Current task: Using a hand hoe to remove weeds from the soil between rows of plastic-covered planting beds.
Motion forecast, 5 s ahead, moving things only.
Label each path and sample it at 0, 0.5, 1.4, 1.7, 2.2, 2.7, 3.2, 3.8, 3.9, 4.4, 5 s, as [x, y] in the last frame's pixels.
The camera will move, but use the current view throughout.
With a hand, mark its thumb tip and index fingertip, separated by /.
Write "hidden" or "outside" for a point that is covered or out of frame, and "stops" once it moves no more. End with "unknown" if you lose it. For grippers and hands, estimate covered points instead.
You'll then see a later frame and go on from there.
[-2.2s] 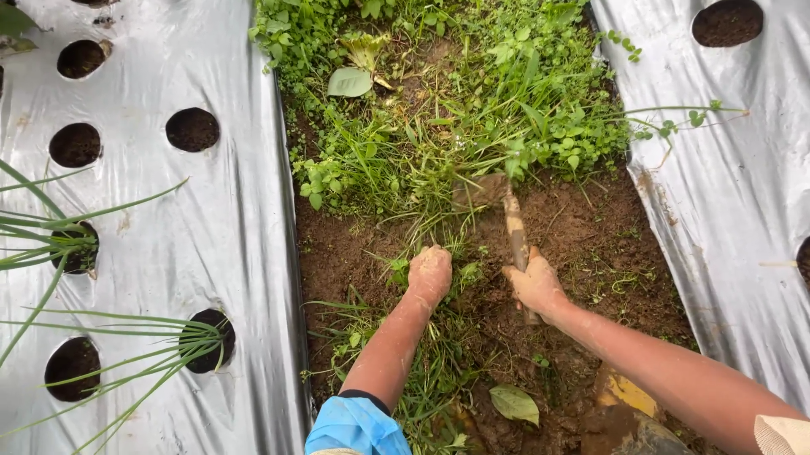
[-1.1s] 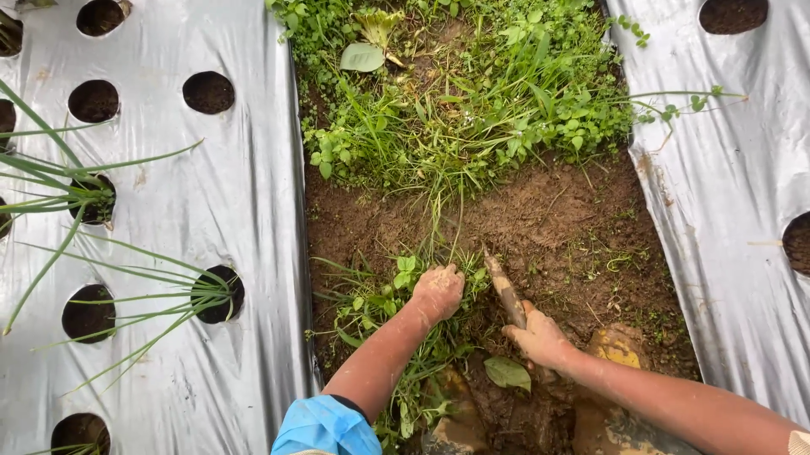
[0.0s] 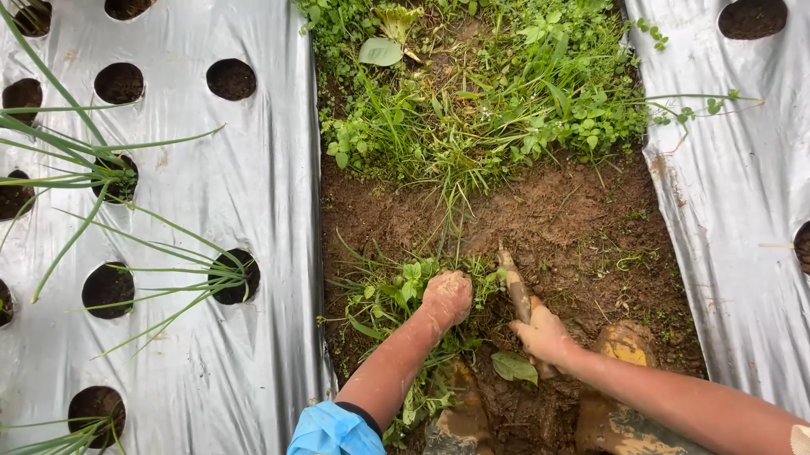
muddy hand hoe with wooden handle: [516, 289] [533, 215] [516, 261] [507, 272] [511, 255] [494, 290] [490, 298] [510, 333] [514, 333] [510, 331] [483, 339]
bunch of pulled green weeds: [411, 303] [411, 304] [413, 306] [409, 305] [419, 317] [414, 318] [416, 303] [445, 284] [448, 280] [450, 291] [433, 291]
left hand: [464, 293]/[464, 287] [465, 296]/[463, 290] [473, 295]/[467, 280] [466, 305]/[458, 278] [402, 335]/[383, 317] [449, 372]/[376, 355] [444, 312]/[373, 316] [471, 295]/[417, 277] [474, 294]/[422, 276] [462, 333]/[392, 318] [457, 314]/[406, 314]
right hand: [517, 327]/[524, 319] [518, 258]/[526, 252] [515, 302]/[520, 295] [519, 318]/[531, 299] [509, 294]/[520, 282] [481, 321]/[491, 316] [484, 333]/[492, 325] [504, 370]/[519, 349] [506, 370]/[518, 353] [492, 354]/[513, 352] [470, 368]/[477, 352]

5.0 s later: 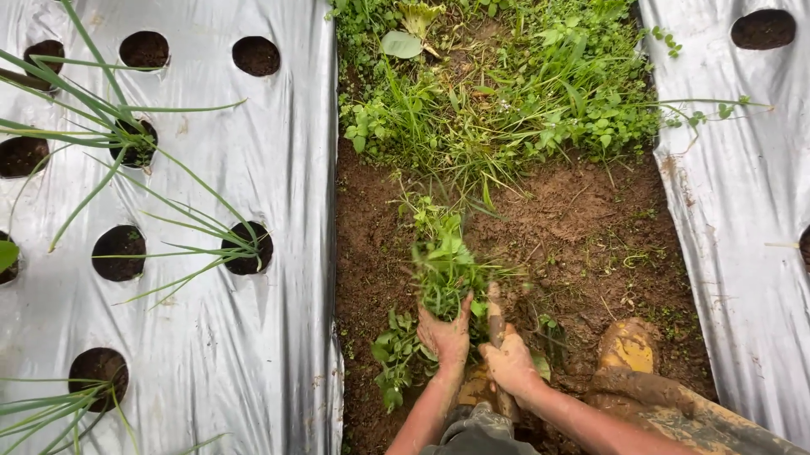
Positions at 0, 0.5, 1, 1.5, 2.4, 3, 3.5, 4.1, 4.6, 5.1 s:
muddy hand hoe with wooden handle: [496, 322] [466, 303] [470, 269] [450, 260] [448, 232] [478, 280] [424, 224] [488, 295] [496, 229] [506, 270]
bunch of pulled green weeds: [445, 276] [410, 278] [412, 274] [411, 270] [418, 274] [420, 278] [412, 281] [431, 288] [435, 282] [444, 286]
left hand: [471, 297]/[417, 297] [430, 291]/[389, 319] [445, 292]/[387, 314] [444, 280]/[392, 304] [449, 287]/[394, 305] [446, 282]/[392, 307] [445, 291]/[394, 309] [455, 297]/[396, 298] [455, 305]/[394, 300] [476, 319]/[407, 308]
right hand: [482, 350]/[489, 335] [477, 332]/[484, 324] [485, 301]/[494, 285] [476, 291]/[477, 273] [468, 263]/[468, 253] [484, 316]/[487, 307] [434, 261]/[436, 249] [492, 335]/[493, 320] [488, 266]/[494, 256] [509, 306]/[512, 284]

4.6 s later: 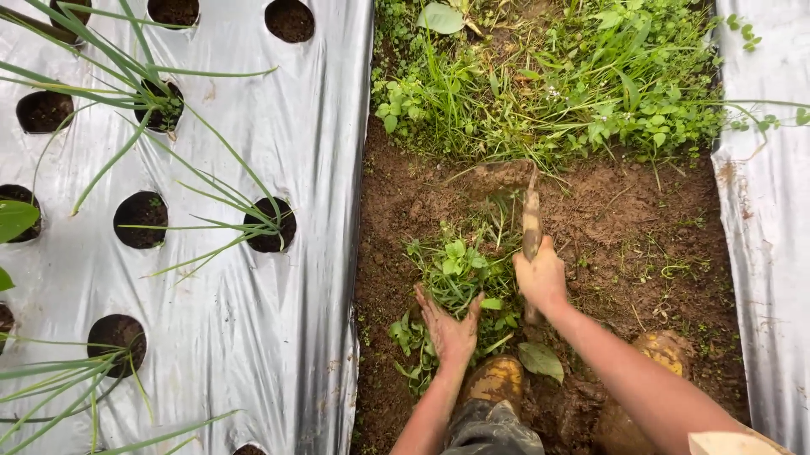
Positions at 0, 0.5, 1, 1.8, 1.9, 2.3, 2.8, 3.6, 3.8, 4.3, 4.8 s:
muddy hand hoe with wooden handle: [532, 224] [536, 266] [534, 316] [537, 323] [536, 320] [536, 314] [535, 308] outside outside outside hidden
bunch of pulled green weeds: [461, 273] [469, 278] [477, 281] [488, 266] [486, 262] [484, 258] [484, 257] [700, 153] outside outside hidden
left hand: [481, 299]/[416, 287] [500, 315]/[430, 297] [511, 309]/[447, 294] [518, 286]/[457, 279] [515, 283]/[455, 280] [522, 283]/[461, 273] [514, 275]/[454, 277] [750, 199]/[596, 197] outside/[754, 128] unknown
right hand: [520, 261]/[526, 252] [536, 304]/[540, 281] [528, 350]/[531, 340] [530, 347]/[533, 339] [528, 343]/[532, 338] [527, 344]/[533, 336] [526, 338]/[527, 336] [801, 323]/outside outside outside unknown

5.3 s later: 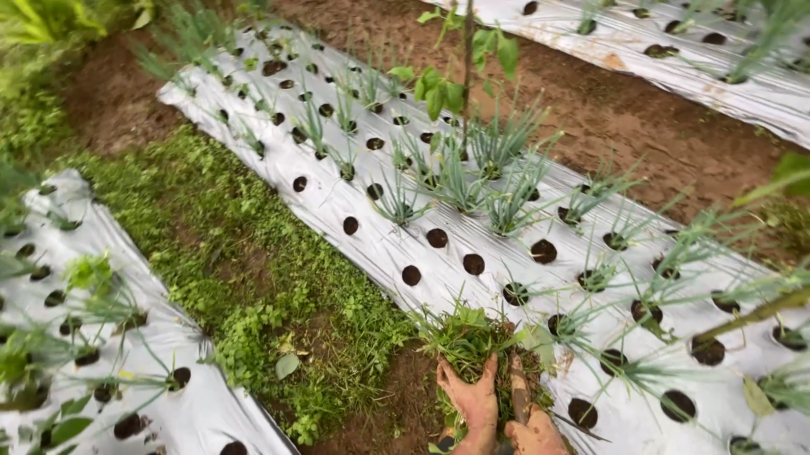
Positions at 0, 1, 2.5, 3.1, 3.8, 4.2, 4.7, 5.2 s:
muddy hand hoe with wooden handle: [519, 389] [555, 448] outside outside outside outside outside outside
bunch of pulled green weeds: [470, 343] [523, 371] outside outside outside outside outside outside
left hand: [495, 355]/[440, 360] [541, 398]/[483, 371] outside outside outside outside outside outside
right hand: [509, 434]/[507, 438] outside outside outside outside outside outside outside

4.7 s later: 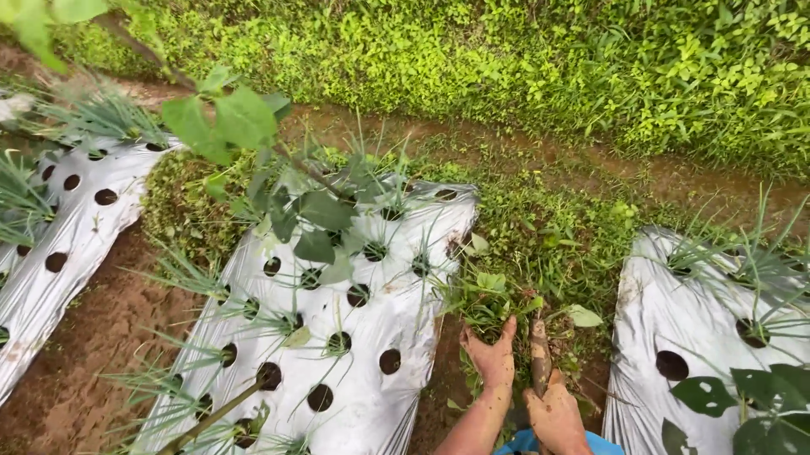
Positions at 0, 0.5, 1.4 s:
muddy hand hoe with wooden handle: [539, 354] [592, 280] [602, 263]
bunch of pulled green weeds: [490, 307] [551, 251] hidden
left hand: [511, 318]/[463, 325] [557, 257]/[512, 248] [574, 243]/[596, 196]
right hand: [526, 390]/[544, 387] [583, 313]/[602, 308] [592, 295]/[603, 292]

